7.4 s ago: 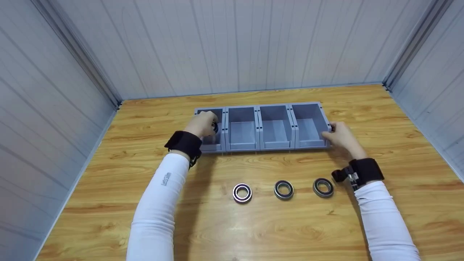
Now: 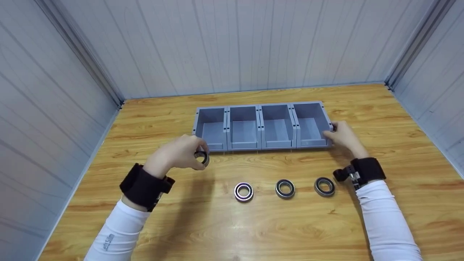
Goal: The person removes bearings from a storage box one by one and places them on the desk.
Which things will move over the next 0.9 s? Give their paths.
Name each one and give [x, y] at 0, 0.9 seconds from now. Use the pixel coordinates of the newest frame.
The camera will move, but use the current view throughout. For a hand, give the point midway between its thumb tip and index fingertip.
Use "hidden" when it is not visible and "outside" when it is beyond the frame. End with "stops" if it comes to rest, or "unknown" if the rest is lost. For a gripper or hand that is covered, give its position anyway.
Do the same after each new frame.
black and silver ball bearing: [202, 157] [202, 169]
left hand: [203, 160] [204, 172]

